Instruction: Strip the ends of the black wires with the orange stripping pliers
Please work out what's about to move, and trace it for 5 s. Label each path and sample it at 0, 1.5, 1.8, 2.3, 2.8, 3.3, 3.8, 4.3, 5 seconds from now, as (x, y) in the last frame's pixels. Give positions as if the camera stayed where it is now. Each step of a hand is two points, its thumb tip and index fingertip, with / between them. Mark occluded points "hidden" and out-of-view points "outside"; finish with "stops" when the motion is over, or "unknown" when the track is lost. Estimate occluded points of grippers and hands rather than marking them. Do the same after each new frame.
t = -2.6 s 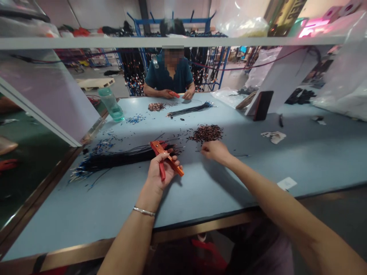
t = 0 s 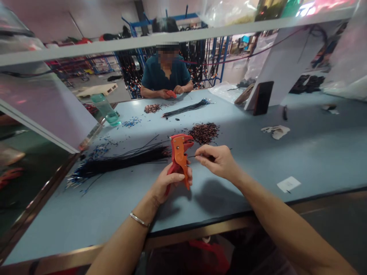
orange and red stripping pliers: (181, 157) (193, 169) (192, 169) (193, 171) (193, 172) (193, 172) (185, 161) (183, 160) (184, 163)
single thin black wire: (209, 154) hidden hidden hidden hidden hidden (210, 148) (214, 148) (214, 151)
left hand: (185, 176)/(190, 164) (184, 178)/(186, 161) (182, 176)/(184, 158) (182, 174)/(184, 161) (182, 174)/(185, 161) (182, 175)/(185, 162) (189, 181)/(193, 166) (183, 179)/(193, 167) (185, 184)/(196, 170)
right hand: (197, 157)/(197, 160) (197, 164)/(195, 163) (196, 164)/(197, 164) (196, 166)/(194, 166) (198, 167)/(196, 168) (198, 169)/(196, 169) (202, 147)/(203, 150) (206, 146)/(204, 149) (206, 149)/(201, 151)

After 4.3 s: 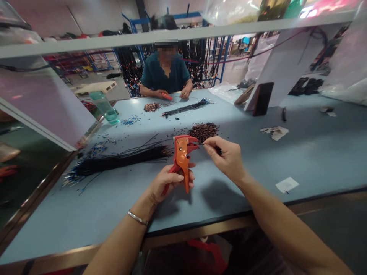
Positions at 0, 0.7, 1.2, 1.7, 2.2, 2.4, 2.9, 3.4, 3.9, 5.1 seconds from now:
left hand: (183, 179)/(193, 167) (185, 183)/(196, 169) (184, 181)/(196, 170) (186, 180)/(194, 177) (187, 181)/(196, 175) (186, 180)/(196, 174) (186, 182)/(196, 174) (186, 182)/(196, 174) (186, 182)/(193, 178) (191, 181)/(190, 185)

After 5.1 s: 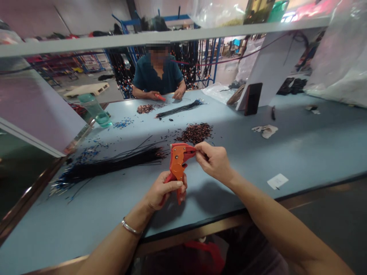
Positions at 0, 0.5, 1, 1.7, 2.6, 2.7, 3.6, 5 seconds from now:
orange and red stripping pliers: (177, 168) (179, 168) (178, 166) (168, 158) (157, 154) (153, 155) (166, 159) (178, 165)
single thin black wire: (204, 154) (203, 154) (202, 153) (203, 151) (201, 154) (196, 157) (210, 147) (206, 152)
left hand: (185, 184)/(185, 187) (188, 182)/(185, 186) (187, 177)/(183, 183) (177, 171)/(180, 166) (170, 165)/(169, 159) (165, 164)/(165, 158) (171, 172)/(178, 167) (181, 185)/(189, 176)
right hand: (198, 152)/(195, 155) (198, 152)/(194, 154) (197, 151)/(193, 152) (199, 148)/(196, 150) (195, 154)/(192, 155) (192, 157)/(188, 158) (202, 143)/(200, 142) (197, 150)/(194, 151)

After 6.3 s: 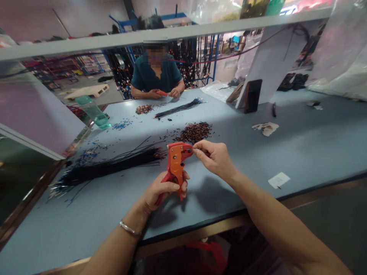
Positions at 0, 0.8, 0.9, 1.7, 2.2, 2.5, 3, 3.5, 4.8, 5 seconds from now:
orange and red stripping pliers: (176, 168) (175, 169) (175, 170) (172, 168) (154, 159) (169, 161) (170, 162) (180, 165) (187, 171) (187, 170)
single thin black wire: (205, 151) (203, 154) (203, 154) (201, 155) (203, 151) (201, 150) (197, 157) (200, 157) hidden hidden
left hand: (179, 188)/(187, 178) (179, 187)/(184, 184) (180, 186)/(183, 185) (181, 180)/(172, 189) (163, 172)/(169, 166) (178, 178)/(180, 171) (175, 180)/(184, 175) (180, 179)/(181, 169) (175, 179)/(177, 167) (174, 180)/(177, 169)
right hand: (195, 150)/(193, 152) (194, 153)/(193, 156) (195, 153)/(193, 157) (193, 153)/(189, 155) (196, 149)/(194, 152) (193, 150)/(191, 151) (189, 156)/(187, 160) (188, 158)/(190, 161) (189, 170)/(189, 169) (186, 171)/(189, 169)

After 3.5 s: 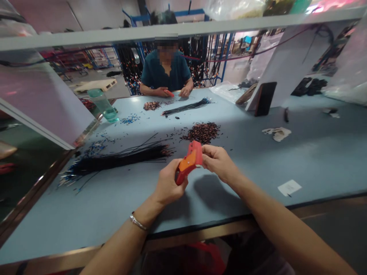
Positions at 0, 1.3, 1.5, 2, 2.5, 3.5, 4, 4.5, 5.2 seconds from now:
orange and red stripping pliers: (187, 163) (194, 170) (194, 169) (191, 168) (178, 160) (177, 161) (181, 168) stops
single thin black wire: (209, 157) hidden hidden hidden (203, 159) (212, 150) (215, 152) stops
left hand: (186, 177)/(188, 167) (181, 177)/(184, 165) (180, 178)/(184, 167) (181, 177)/(182, 176) (183, 170)/(177, 176) (177, 182)/(187, 174) (176, 194)/(190, 185) (178, 196)/(192, 186) (180, 193)/(192, 185)
right hand: (197, 157)/(198, 160) (197, 169)/(197, 168) (194, 170)/(197, 168) (198, 170)/(198, 169) (193, 162)/(194, 164) (202, 151)/(200, 152) (204, 151)/(203, 154) (204, 153)/(203, 156) (202, 153)/(201, 157)

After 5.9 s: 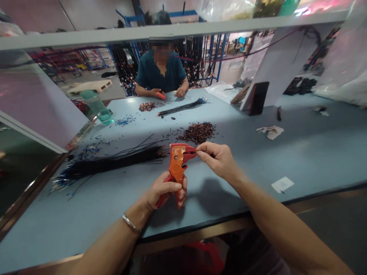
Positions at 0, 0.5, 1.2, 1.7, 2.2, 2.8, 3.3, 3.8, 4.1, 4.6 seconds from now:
orange and red stripping pliers: (177, 169) (177, 169) (170, 162) (168, 158) (189, 171) (188, 170) (187, 169) (185, 167) (177, 161) (179, 163)
single thin black wire: (210, 154) (208, 154) (208, 151) (208, 149) hidden hidden hidden hidden (200, 161) (200, 155)
left hand: (181, 187)/(184, 188) (185, 186)/(184, 189) (176, 182)/(179, 180) (177, 174)/(175, 167) (176, 180)/(180, 169) (176, 179)/(179, 167) (176, 180)/(180, 172) (177, 180)/(179, 178) (180, 175)/(176, 178) (189, 177)/(183, 181)
right hand: (197, 152)/(196, 156) (198, 151)/(195, 156) (200, 148)/(198, 153) (199, 148)/(199, 152) (192, 165)/(190, 162) (190, 169)/(188, 168) (188, 174)/(189, 171) (190, 170)/(190, 171) (188, 164)/(186, 163) (185, 167)/(186, 141)

